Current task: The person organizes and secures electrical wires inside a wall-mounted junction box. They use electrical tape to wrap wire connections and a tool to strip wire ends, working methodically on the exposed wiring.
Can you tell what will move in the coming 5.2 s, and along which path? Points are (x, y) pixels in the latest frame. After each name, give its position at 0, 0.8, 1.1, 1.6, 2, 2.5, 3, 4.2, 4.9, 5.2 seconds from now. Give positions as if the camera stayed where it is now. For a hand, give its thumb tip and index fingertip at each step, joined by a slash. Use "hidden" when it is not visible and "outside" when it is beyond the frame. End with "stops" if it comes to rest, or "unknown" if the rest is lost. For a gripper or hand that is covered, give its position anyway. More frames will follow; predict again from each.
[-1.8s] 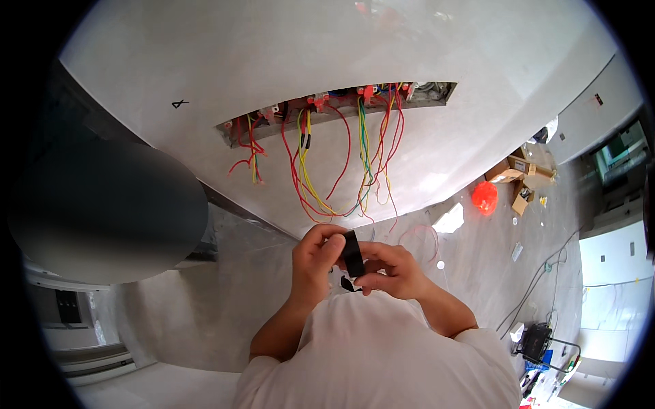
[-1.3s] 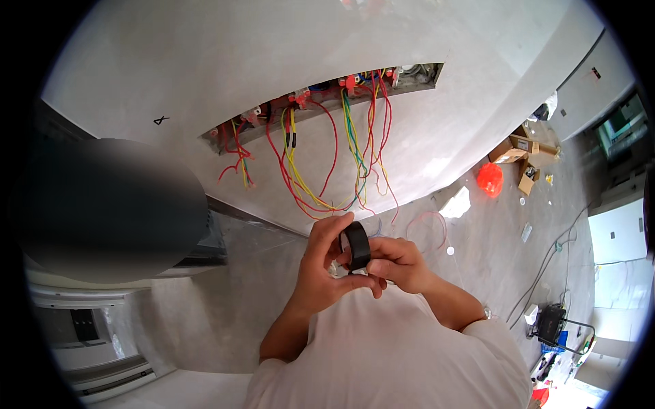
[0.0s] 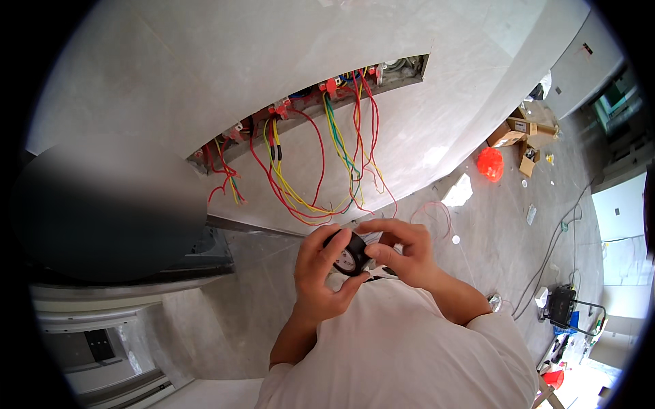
black electrical tape roll: (347, 253) (343, 264) (339, 263) (344, 273) (343, 273) (354, 278) (349, 274) (344, 291) (354, 272) (373, 221)
left hand: (359, 270)/(349, 234) (348, 276)/(352, 243) (350, 275)/(346, 241) (350, 282)/(352, 252) (351, 282)/(350, 252) (359, 288)/(364, 259) (359, 283)/(357, 252) (331, 311)/(357, 248) (333, 270)/(354, 241) (296, 211)/(298, 197)
right hand: (368, 253)/(365, 242) (372, 258)/(372, 259) (371, 263)/(371, 262) (375, 269)/(373, 270) (379, 271)/(379, 270) (388, 276)/(389, 274) (382, 270)/(382, 269) (385, 276)/(386, 271) (375, 285)/(370, 274) (383, 238)/(383, 226)

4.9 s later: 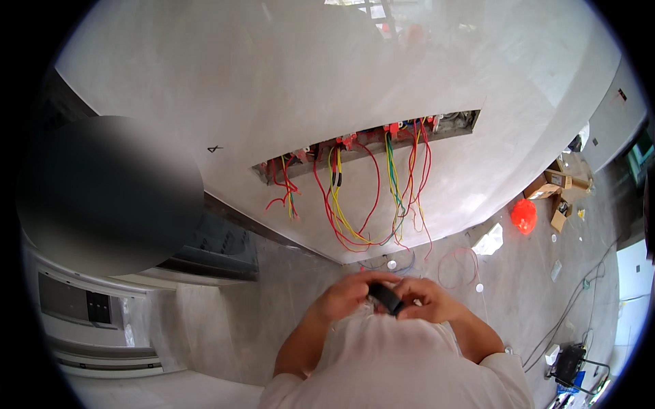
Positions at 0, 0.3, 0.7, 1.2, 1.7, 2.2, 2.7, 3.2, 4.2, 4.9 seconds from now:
black electrical tape roll: (385, 299) (410, 255) (431, 249) (435, 245) (432, 253) (425, 255) (417, 246) (426, 290) (421, 250) (416, 253)
yellow wire with taped end: (335, 207) (335, 207) (335, 213) (363, 226) (371, 233) (367, 232) (363, 234) (356, 230) (367, 232) (367, 233)
left hand: (366, 293)/(389, 271) (341, 234)/(346, 222) (341, 247)/(347, 239) (412, 262)/(418, 252) (412, 264)/(416, 261) (411, 269)/(417, 267) (408, 276)/(405, 276) (399, 266)/(397, 264) (399, 276)/(404, 274) (400, 282)/(405, 280)
right hand: (402, 313)/(399, 303) (417, 272)/(418, 261) (432, 265)/(435, 257) (431, 272)/(437, 256) (425, 277)/(433, 265) (421, 277)/(427, 269) (431, 285)/(424, 234) (448, 301)/(447, 281) (445, 261)/(440, 259) (438, 263)/(434, 258)

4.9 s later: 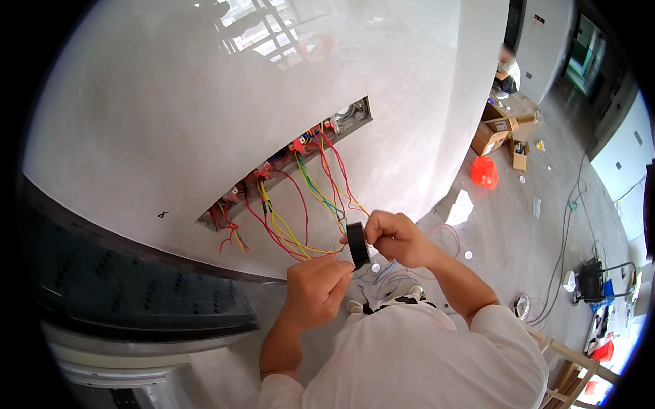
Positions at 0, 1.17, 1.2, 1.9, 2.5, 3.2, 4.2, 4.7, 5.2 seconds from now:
black electrical tape roll: (357, 244) (356, 235) (356, 236) (362, 261) (357, 226) (414, 193) (308, 308) (294, 261) (298, 247)
yellow wire with taped end: (289, 240) (286, 240) (286, 240) (285, 240) (286, 247) (266, 242) (292, 233) (288, 222) (270, 205)
left hand: (347, 274)/(349, 271) (352, 261)/(347, 255) (352, 262)/(348, 256) (340, 261)/(342, 256) (347, 250)/(345, 250) (331, 284)/(327, 284) (298, 295)/(304, 287) (296, 252)/(293, 251) (286, 227)/(295, 231)
right hand: (382, 246)/(374, 243) (364, 257)/(361, 237) (367, 258)/(363, 237) (374, 270)/(370, 242) (357, 250)/(354, 236) (409, 205)/(414, 198) (334, 304)/(319, 293) (272, 222)/(281, 217) (249, 194)/(256, 192)

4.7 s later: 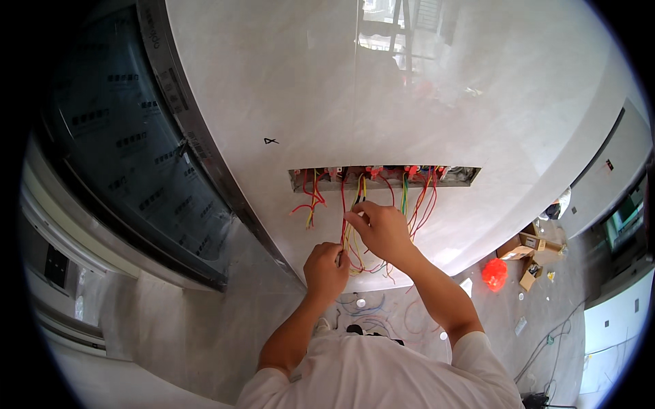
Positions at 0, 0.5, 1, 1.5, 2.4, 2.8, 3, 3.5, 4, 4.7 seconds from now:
black electrical tape roll: (339, 260) (361, 250) (359, 227) hidden hidden hidden hidden hidden hidden hidden
yellow wire with taped end: (350, 223) (349, 200) (371, 211) (360, 187) (357, 178) (355, 178) (358, 178) (365, 180) (374, 179) (352, 181)
left hand: (345, 253)/(343, 250) (363, 228)/(365, 235) (359, 198)/(361, 210) (358, 209)/(356, 203) (349, 200)/(346, 201) (347, 202)/(343, 199) (347, 199)/(344, 197) (351, 199)/(350, 194) (362, 197)/(358, 198) (348, 206)/(354, 182)
right hand: (351, 216)/(358, 216) (347, 180)/(349, 182) (395, 227)/(397, 226) (375, 204)/(371, 195) (360, 178)/(363, 182) (362, 185)/(362, 175) (361, 199)/(359, 177) (360, 193)/(351, 169) (370, 186)/(372, 170) (365, 191)/(363, 188)

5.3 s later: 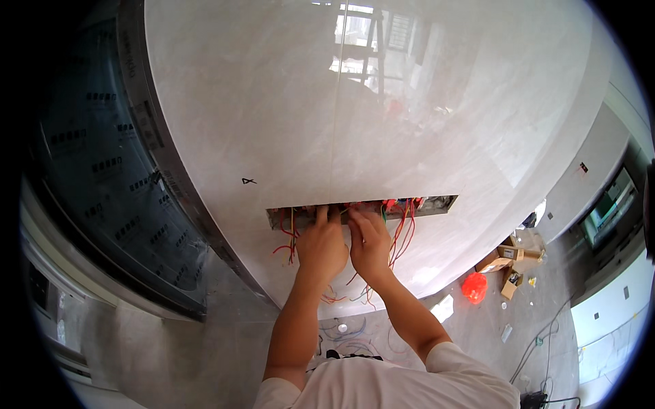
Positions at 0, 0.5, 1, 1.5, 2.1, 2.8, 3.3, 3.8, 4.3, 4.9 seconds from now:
black electrical tape roll: hidden (341, 243) (326, 246) (327, 247) (327, 269) (311, 261) (313, 320) (314, 360) hidden hidden
left hand: (333, 239)/(336, 210) (332, 241)/(330, 208) (328, 248)/(331, 214) (332, 247)/(328, 211) (333, 249)/(328, 215) (326, 238)/(314, 207) (313, 313)/(314, 295) (314, 346)/(316, 341) (292, 377)/(291, 378) (288, 387)/(291, 390)
right hand: (352, 224)/(350, 211) (345, 237)/(344, 210) (337, 234)/(336, 206) (337, 225)/(340, 225) (327, 220)/(333, 221) (311, 238)/(316, 237) (323, 237)/(333, 206) (344, 266)/(344, 244) (372, 369)/(377, 367) (400, 255)/(407, 246)

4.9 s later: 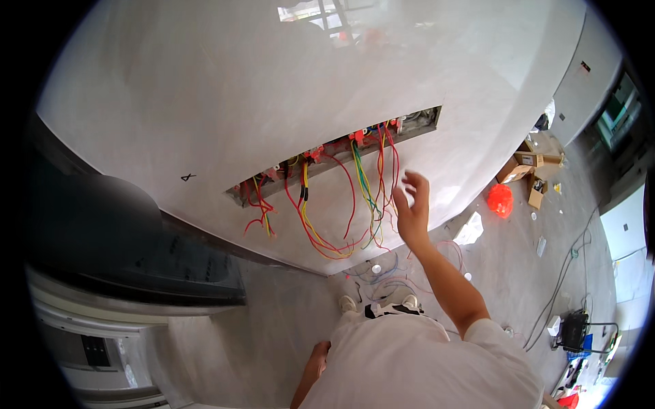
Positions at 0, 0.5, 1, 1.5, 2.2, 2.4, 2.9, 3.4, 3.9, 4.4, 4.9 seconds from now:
bunch of red and yellow wires: (389, 171) (404, 166) (395, 166) (386, 173) (414, 178) (407, 186) (395, 208) (390, 199) (378, 199) (383, 200) (385, 195)
green-handled pliers: hidden hidden hidden hidden hidden hidden hidden (426, 318) (428, 328) (450, 316) (463, 287)
left hand: (331, 347)/(335, 348) (326, 343)/(328, 344) (327, 338)/(328, 339) (328, 335)/(328, 336) (329, 338)/(328, 339) (327, 339)/(325, 340) (408, 233)/(404, 216) (376, 206)/(380, 199) (379, 223)/(368, 207) (385, 236)/(381, 222) (387, 263)/(383, 241)
right hand: (396, 191)/(402, 178) (392, 140)/(407, 145) (389, 173)/(400, 161) (380, 186)/(376, 182) (432, 220)/(433, 217) (426, 236)/(426, 233) (403, 293)/(399, 285) (436, 320)/(432, 313) (428, 325)/(431, 323) (447, 316)/(447, 307) (459, 287)/(459, 280)

